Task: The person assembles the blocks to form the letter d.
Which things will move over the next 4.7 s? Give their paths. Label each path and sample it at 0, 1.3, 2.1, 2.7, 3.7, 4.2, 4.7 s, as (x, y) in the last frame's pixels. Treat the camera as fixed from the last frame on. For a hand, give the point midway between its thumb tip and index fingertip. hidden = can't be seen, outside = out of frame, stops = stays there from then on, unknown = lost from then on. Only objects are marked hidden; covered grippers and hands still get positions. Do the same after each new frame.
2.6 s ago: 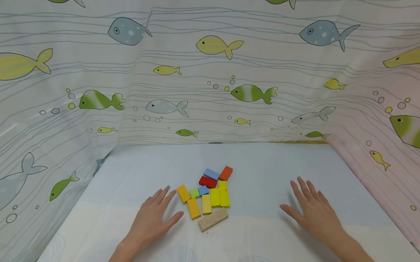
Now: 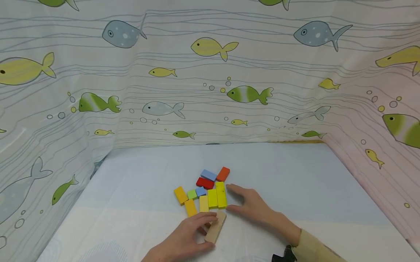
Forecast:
long plain wooden block: (216, 228) (218, 229) (221, 232) (228, 234) (248, 227) (259, 226) (266, 227)
long yellow two-piece block: (221, 195) (220, 195) (225, 196) (234, 195) (252, 192) (259, 192) (265, 191)
left hand: (213, 234) (216, 234) (218, 234) (226, 235) (246, 229) (256, 228) (263, 228)
right hand: (222, 198) (218, 196) (221, 196) (231, 197) (249, 193) (258, 193) (263, 193)

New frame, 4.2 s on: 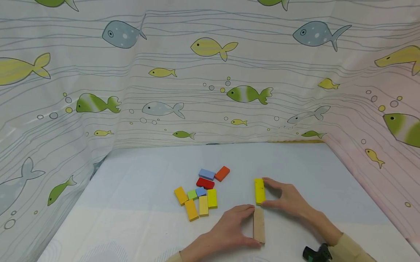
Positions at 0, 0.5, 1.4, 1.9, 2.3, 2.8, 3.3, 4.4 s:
long plain wooden block: (259, 226) (266, 226) (268, 224) stops
left hand: (256, 227) (263, 227) (264, 225) stops
right hand: (258, 192) (263, 192) (264, 192) (262, 193) (262, 193) (261, 193) (261, 195) (261, 206)

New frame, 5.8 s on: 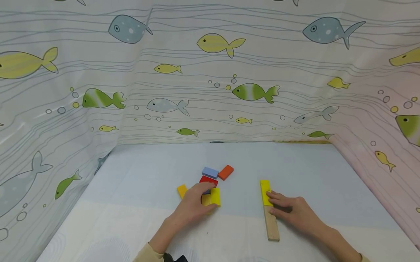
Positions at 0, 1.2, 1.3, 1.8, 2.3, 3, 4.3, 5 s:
short bright yellow block: (215, 196) (216, 196) (216, 197) (217, 196) (222, 197) (243, 191) (259, 172) (264, 171)
left hand: (212, 197) (210, 198) (210, 198) (212, 198) (217, 198) (239, 193) (253, 172) (258, 171)

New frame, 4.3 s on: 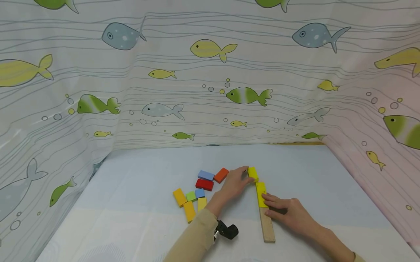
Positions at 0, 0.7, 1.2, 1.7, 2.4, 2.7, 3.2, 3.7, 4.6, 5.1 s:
left hand: (248, 174) (253, 173) (253, 174) (254, 174) (253, 174) (254, 174) (253, 173) (241, 179) (187, 194) (176, 196)

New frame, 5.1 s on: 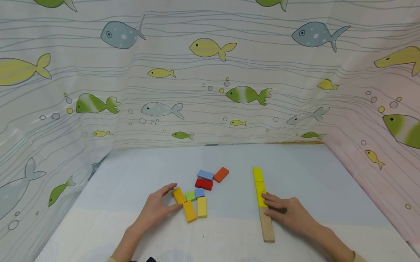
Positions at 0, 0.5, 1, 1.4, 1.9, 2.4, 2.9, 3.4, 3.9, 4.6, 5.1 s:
orange-yellow block: (179, 196) (179, 195) (180, 195) (180, 195) (180, 191) (196, 189) (216, 184) (233, 180) (244, 176) (252, 167) (253, 161)
left hand: (175, 195) (173, 196) (173, 197) (173, 196) (174, 192) (190, 190) (210, 185) (228, 181) (239, 175) (246, 165) (247, 159)

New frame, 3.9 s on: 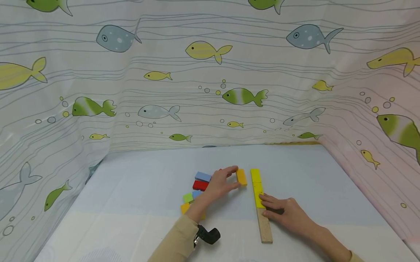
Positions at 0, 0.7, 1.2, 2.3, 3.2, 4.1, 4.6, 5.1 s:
orange-yellow block: (241, 177) (249, 168) (250, 162) stops
left hand: (236, 176) (243, 166) (244, 161) (249, 160) (249, 160) (245, 168) (231, 185) (206, 190)

